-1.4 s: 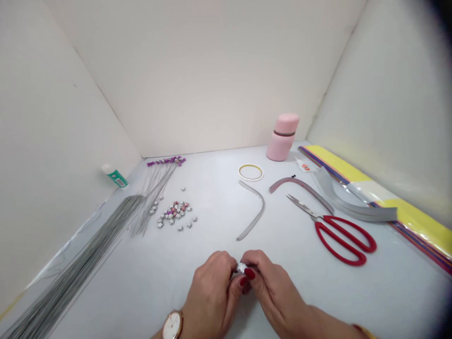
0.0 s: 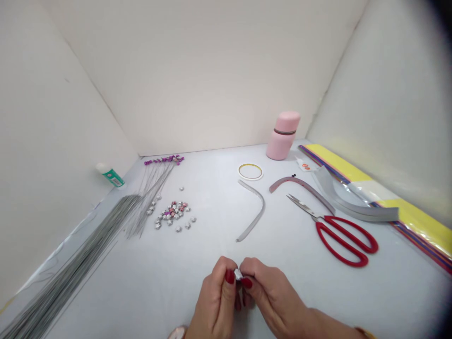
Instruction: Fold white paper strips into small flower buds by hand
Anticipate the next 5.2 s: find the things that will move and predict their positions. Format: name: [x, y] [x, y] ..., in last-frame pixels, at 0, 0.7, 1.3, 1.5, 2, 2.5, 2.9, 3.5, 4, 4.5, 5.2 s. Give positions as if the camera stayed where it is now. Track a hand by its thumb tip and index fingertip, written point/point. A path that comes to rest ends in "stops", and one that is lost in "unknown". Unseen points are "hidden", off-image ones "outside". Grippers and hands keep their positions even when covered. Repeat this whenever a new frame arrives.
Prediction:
small silver folded paper star: [238, 274] [239, 269] [236, 268] [238, 270] [238, 273] [238, 265] [239, 266] [242, 278] [243, 287] [243, 282] [249, 297]
left hand: [233, 268]/[242, 290] [234, 270]/[241, 287] [228, 267]/[239, 283] [231, 269]/[240, 284] [232, 275]/[238, 293] [232, 266]/[239, 282] [235, 268]/[239, 286] [238, 281]/[242, 292] [239, 283]/[242, 303] [243, 292]/[240, 299] [246, 297]/[241, 314]
right hand: [245, 278]/[246, 299] [249, 271]/[236, 267] [250, 275]/[241, 278] [246, 274]/[243, 285] [246, 272]/[245, 293] [244, 262]/[243, 280] [245, 264]/[245, 283] [249, 277]/[247, 292] [246, 283]/[251, 308] [250, 283]/[248, 298] [255, 292]/[250, 305]

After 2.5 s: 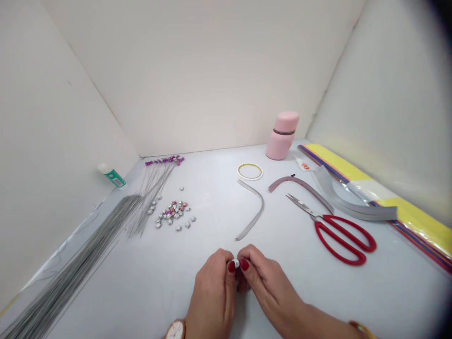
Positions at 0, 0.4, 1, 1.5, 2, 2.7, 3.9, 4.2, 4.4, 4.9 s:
small silver folded paper star: [237, 263] [238, 263] [240, 276] [241, 284] [242, 279] [247, 293] [241, 278] [246, 291] [248, 295] [241, 275]
left hand: [231, 264]/[237, 280] [234, 266]/[238, 283] [236, 278]/[241, 289] [237, 280]/[240, 299] [242, 289]/[238, 296] [244, 294]/[240, 311] [236, 282]/[244, 289] [242, 305]/[249, 302] [247, 310]/[252, 306] [237, 281]/[246, 286]
right hand: [243, 260]/[241, 277] [243, 262]/[244, 281] [247, 274]/[245, 289] [244, 280]/[249, 305] [248, 280]/[246, 294] [253, 288]/[248, 301] [248, 279]/[239, 280] [251, 286]/[254, 308] [254, 287]/[258, 314] [250, 276]/[245, 287]

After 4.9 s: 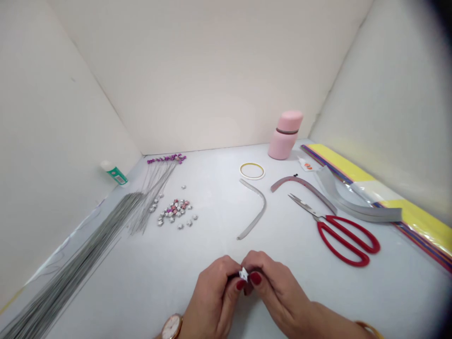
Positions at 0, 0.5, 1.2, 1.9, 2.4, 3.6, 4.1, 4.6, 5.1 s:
small silver folded paper star: [244, 274] [242, 266] [242, 262] [243, 258] [242, 258] [241, 262] [242, 259] [240, 259] [240, 262]
left hand: [240, 279]/[248, 285] [239, 273]/[245, 286] [238, 268]/[252, 262] [238, 267]/[249, 257] [237, 266]/[246, 264] [239, 263]/[241, 268] [240, 262]/[243, 266] [238, 261]/[246, 269] [234, 265]/[240, 272]
right hand: [252, 274]/[247, 285] [247, 261]/[245, 277] [244, 253]/[247, 275] [246, 252]/[243, 270] [246, 249]/[245, 271] [246, 263]/[244, 279] [245, 262]/[245, 277] [246, 256]/[246, 271] [248, 265]/[243, 269]

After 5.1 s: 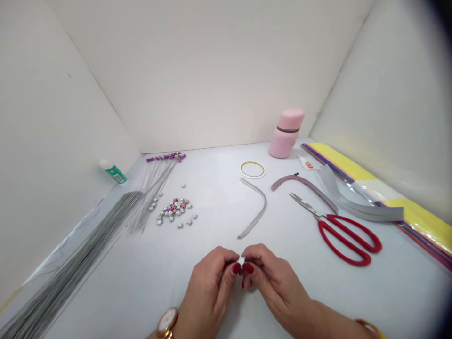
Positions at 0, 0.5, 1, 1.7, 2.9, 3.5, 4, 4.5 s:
small silver folded paper star: [241, 262] [243, 273] [242, 275] [242, 273] [245, 278] [240, 265] [239, 265] [243, 271]
left hand: [234, 265]/[240, 272] [236, 279]/[238, 293] [238, 284]/[235, 300] [238, 277]/[240, 291] [235, 281]/[239, 301] [236, 269]/[243, 280] [237, 269]/[241, 280] [237, 273]/[238, 291]
right hand: [249, 265]/[243, 269] [248, 275]/[248, 290] [252, 279]/[253, 297] [251, 271]/[247, 286] [253, 279]/[258, 300] [248, 270]/[234, 264] [248, 267]/[234, 266] [247, 274]/[251, 290]

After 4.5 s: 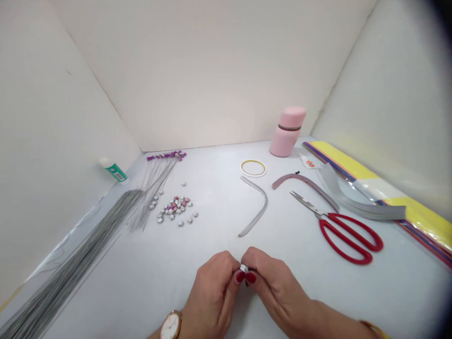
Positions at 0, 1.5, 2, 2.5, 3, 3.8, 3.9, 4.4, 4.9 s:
small silver folded paper star: [244, 268] [243, 272] [242, 264] [241, 259] [241, 254] [241, 258] [241, 258] [236, 255] [199, 207]
left hand: [238, 271]/[239, 288] [240, 278]/[243, 287] [233, 271]/[244, 267] [232, 267]/[242, 261] [232, 262]/[242, 260] [233, 263]/[241, 255] [232, 263]/[241, 259] [233, 262]/[240, 256] [213, 258]/[227, 274]
right hand: [248, 271]/[252, 287] [255, 278]/[246, 286] [250, 271]/[242, 274] [250, 267]/[239, 265] [246, 261]/[237, 261] [242, 249]/[242, 269] [243, 250]/[242, 272] [240, 253]/[239, 275] [239, 258]/[233, 273]

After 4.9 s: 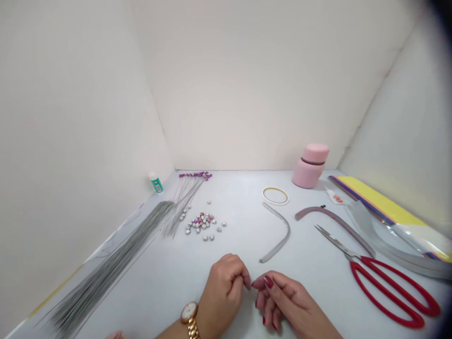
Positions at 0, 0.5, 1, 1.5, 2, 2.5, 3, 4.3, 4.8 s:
thin bundle of silver-white paper strips: [288, 231] [289, 230] [261, 242] [258, 293] [266, 301] [281, 290] [297, 235] [330, 255] [297, 233]
single silver-white paper strip: hidden hidden hidden hidden hidden [267, 295] [260, 257] hidden [258, 281]
left hand: [237, 273]/[250, 292] [247, 271]/[256, 280] [250, 272]/[257, 281] [254, 266]/[246, 283] [258, 272]/[251, 286] [248, 260]/[255, 275] [227, 245]/[233, 249] unknown
right hand: [262, 277]/[255, 293] [285, 251]/[279, 233] [291, 257]/[279, 248] [261, 297]/[259, 282] [260, 290]/[267, 305] [273, 269]/[275, 278] [315, 236]/[313, 236] [324, 233]/[324, 236] [303, 253]/[305, 228]

